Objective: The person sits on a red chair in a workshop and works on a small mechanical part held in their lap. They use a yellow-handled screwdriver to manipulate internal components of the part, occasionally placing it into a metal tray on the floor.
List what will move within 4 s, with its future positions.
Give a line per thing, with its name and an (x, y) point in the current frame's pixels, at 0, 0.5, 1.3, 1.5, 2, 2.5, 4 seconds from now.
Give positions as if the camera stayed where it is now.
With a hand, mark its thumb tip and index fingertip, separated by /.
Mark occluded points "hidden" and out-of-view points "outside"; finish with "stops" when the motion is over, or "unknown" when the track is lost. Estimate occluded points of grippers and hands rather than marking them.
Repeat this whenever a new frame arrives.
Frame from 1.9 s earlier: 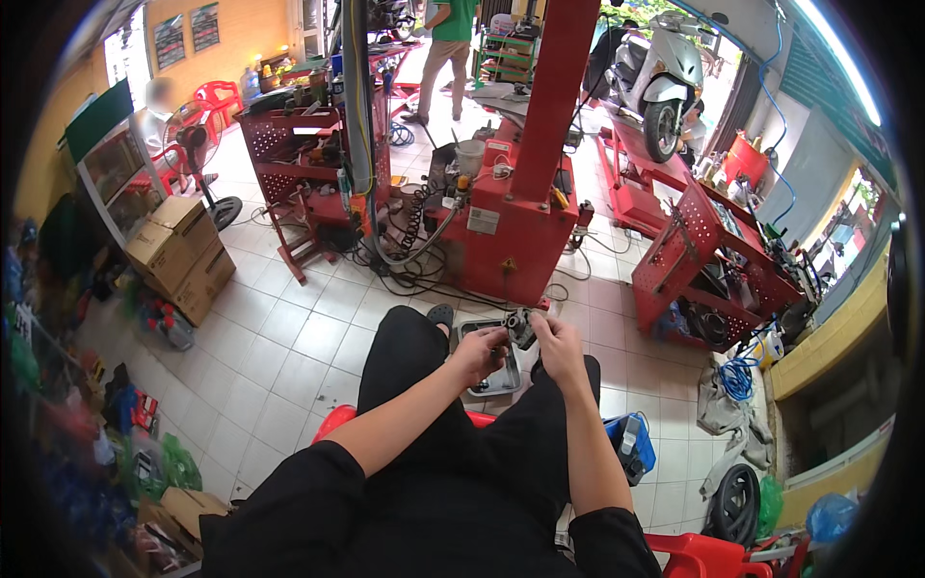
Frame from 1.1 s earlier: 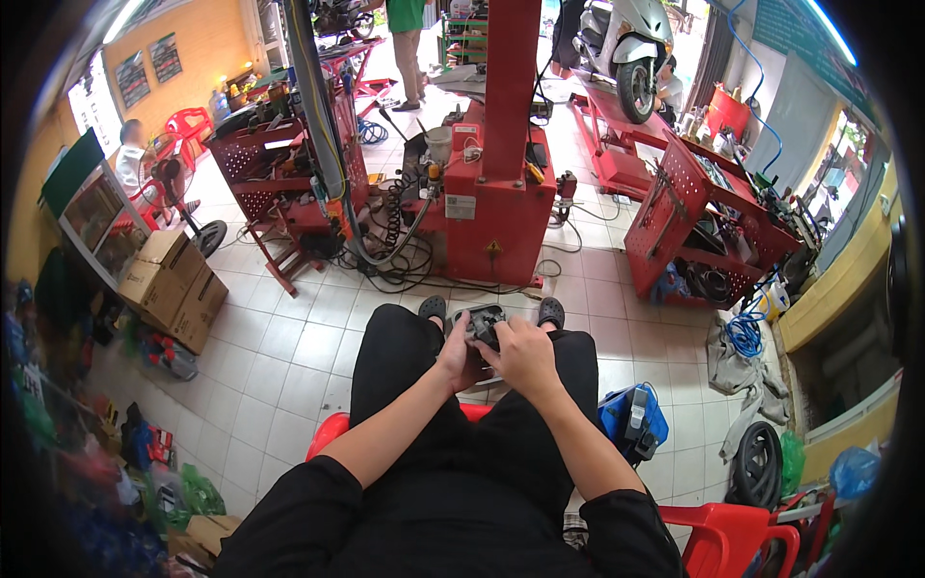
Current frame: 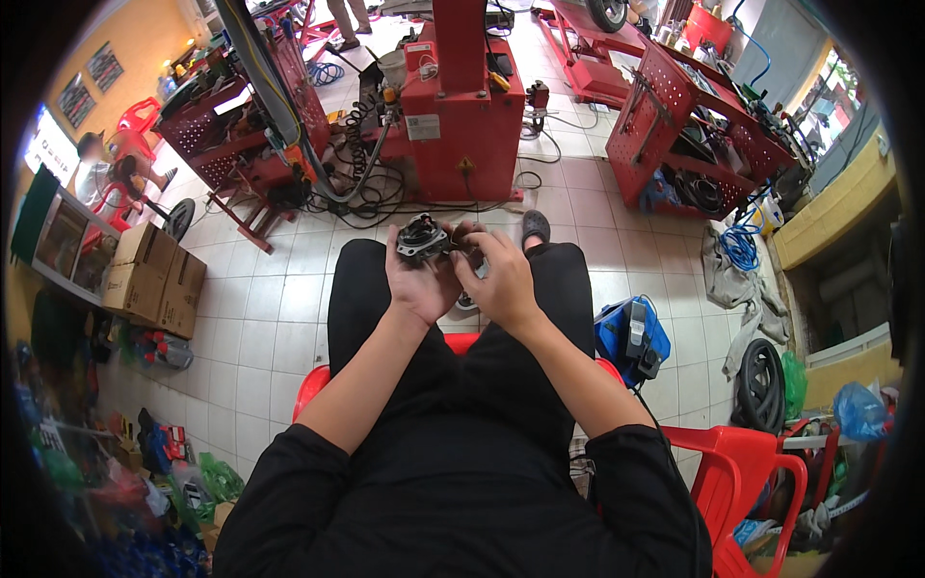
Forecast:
small round metal motor housing: (423, 240) (423, 241) (447, 265) (451, 272) (447, 265) (449, 274) (452, 271)
left hand: (392, 225)/(444, 227) (389, 226)/(443, 225) (414, 245)/(463, 248) (415, 253)/(464, 252) (420, 239)/(461, 241) (418, 245)/(461, 248) (430, 237)/(470, 250)
right hand: (460, 256)/(468, 244) (467, 241)/(466, 242) (464, 251)/(466, 266) (459, 254)/(461, 269) (459, 271)/(462, 264) (465, 288)/(465, 280) (471, 284)/(467, 274)

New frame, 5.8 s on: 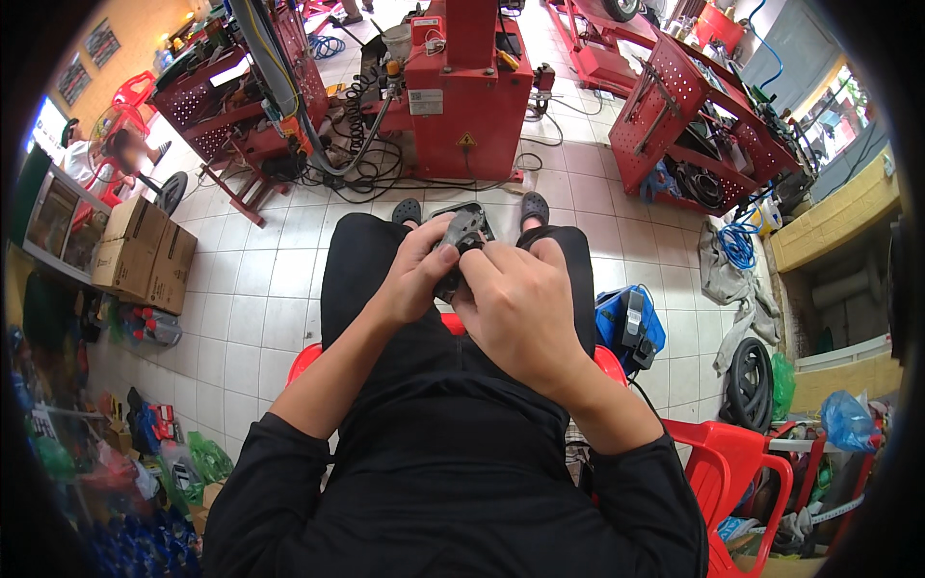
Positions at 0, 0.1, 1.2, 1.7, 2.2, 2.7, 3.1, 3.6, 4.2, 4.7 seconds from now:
small round metal motor housing: (460, 249) (460, 249) (452, 265) (449, 260) (446, 253) (457, 246) (456, 246) (437, 246) (436, 249) (443, 257)
left hand: (456, 248)/(482, 247) (457, 250)/(481, 248) (450, 218)/(484, 262) (444, 213)/(479, 251) (431, 208)/(470, 242) (448, 234)/(475, 246) (449, 254)/(476, 251) (396, 211)/(465, 229) (400, 209)/(467, 229) (403, 219)/(463, 237)
right hand: (466, 288)/(477, 281) (467, 288)/(476, 280) (477, 277)/(465, 263) (471, 270)/(464, 258) (468, 261)/(460, 250) (462, 276)/(475, 275) (457, 295)/(472, 294) (470, 278)/(467, 256) (459, 282)/(455, 264) (458, 295)/(455, 268)

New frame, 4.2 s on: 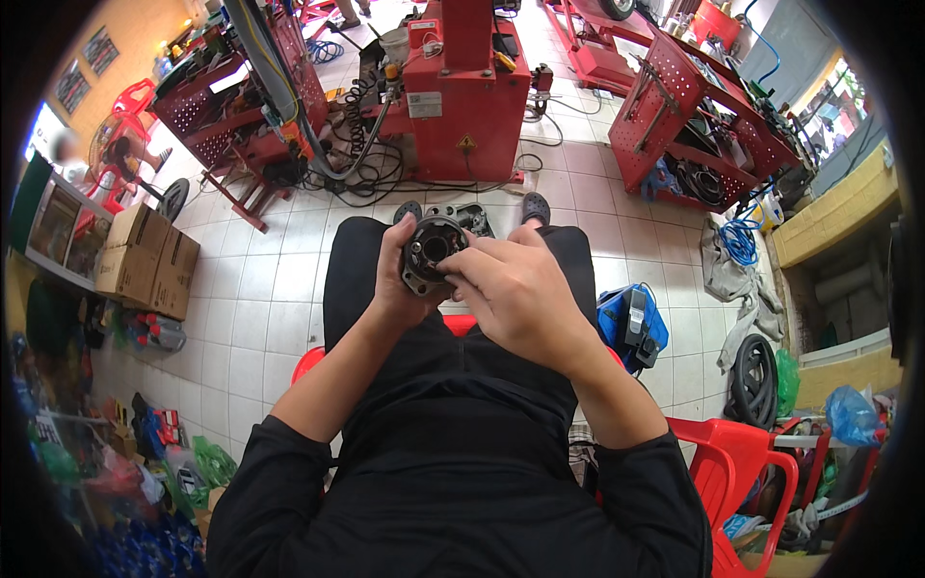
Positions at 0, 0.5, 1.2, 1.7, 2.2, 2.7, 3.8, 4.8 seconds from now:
small round metal motor housing: (435, 251) (442, 260) (441, 265) (441, 265) (437, 257) (430, 205) (422, 224) (417, 215)
left hand: (399, 213)/(465, 231) (402, 222)/(461, 239) (414, 225)/(465, 237) (412, 221)/(465, 233) (404, 215)/(466, 234) (399, 186)/(459, 191) (386, 206)/(443, 203) (379, 194)/(445, 194)
right hand: (458, 284)/(453, 266) (456, 297)/(453, 269) (458, 299)/(454, 272) (462, 295)/(456, 272) (464, 285)/(458, 267) (493, 223)/(482, 210) (463, 260)/(472, 236) (467, 260)/(466, 234)

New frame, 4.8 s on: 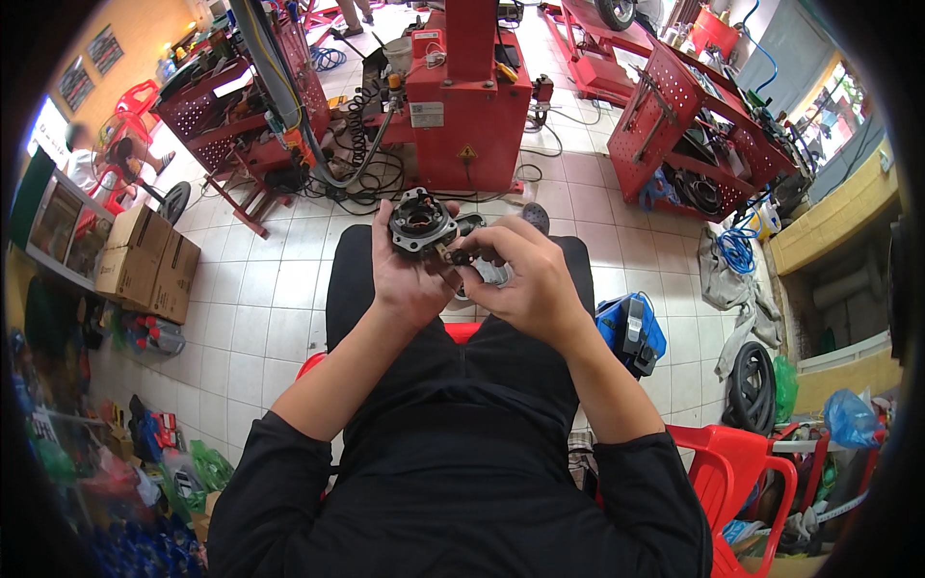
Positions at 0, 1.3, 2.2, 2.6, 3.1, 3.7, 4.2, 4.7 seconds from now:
small round metal motor housing: (421, 224) (444, 230) (435, 230) (434, 231) (436, 232) (438, 237) stops
left hand: (383, 203)/(447, 203) (442, 223)/(452, 221) (437, 226)/(449, 204) (435, 226)/(447, 202) (437, 228)/(449, 205) (443, 233)/(458, 207) (434, 234)/(452, 212) (426, 231)/(453, 214)
right hand: (470, 268)/(470, 243) (502, 211)/(495, 208) (494, 220)/(488, 218) (490, 223)/(486, 219) (484, 228)/(481, 222) (477, 238)/(477, 233) (468, 245)/(473, 241) (499, 225)/(486, 210)

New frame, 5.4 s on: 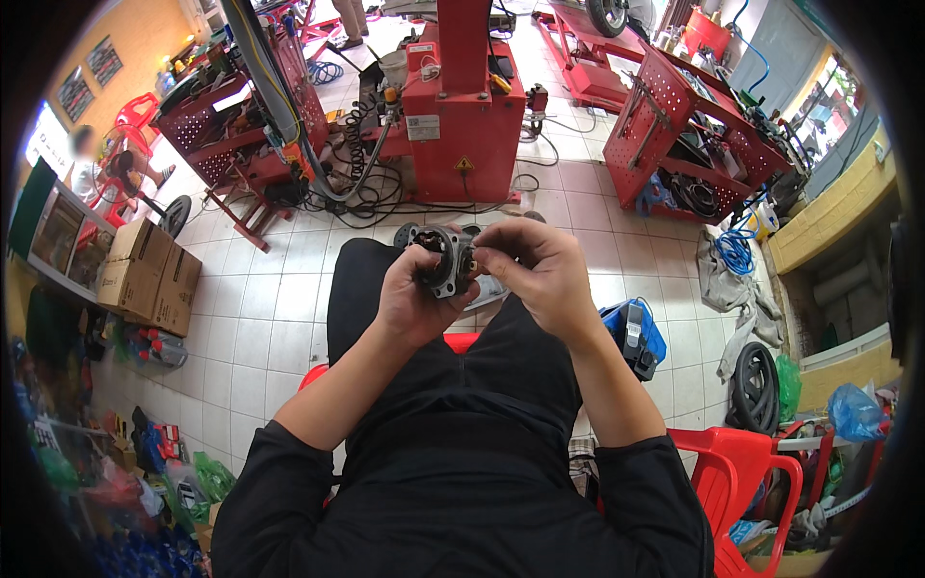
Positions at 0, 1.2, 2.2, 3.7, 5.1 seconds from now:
small round metal motor housing: (441, 260) (447, 260) (419, 252) (428, 252) (433, 261)
left hand: (431, 254)/(455, 228) (436, 256)/(461, 235) (404, 248)/(452, 213) (411, 248)/(448, 215) (413, 230)/(432, 226)
right hand: (482, 257)/(476, 239) (487, 254)/(479, 246) (465, 264)/(469, 245) (470, 267)/(470, 250) (461, 264)/(457, 261)

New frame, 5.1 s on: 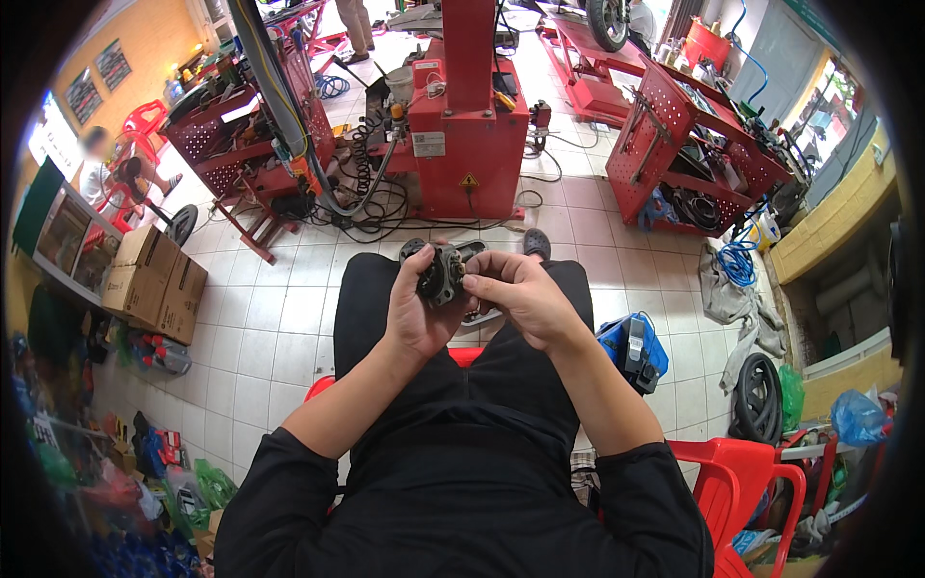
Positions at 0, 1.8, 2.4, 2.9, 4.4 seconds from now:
small round metal motor housing: (441, 276) (444, 193) (450, 178) (446, 194) (392, 195)
yellow-handled screwdriver: (504, 100) (504, 100) (504, 100) (500, 100) (587, 148)
left hand: (421, 246)/(440, 242) (430, 172)/(439, 175) (435, 164)/(453, 169) (433, 183)/(447, 187) (376, 177)/(383, 179)
right hand: (467, 279)/(463, 277) (455, 186)/(461, 192) (450, 178)/(465, 180) (505, 128)/(519, 111) (723, 142)/(699, 143)

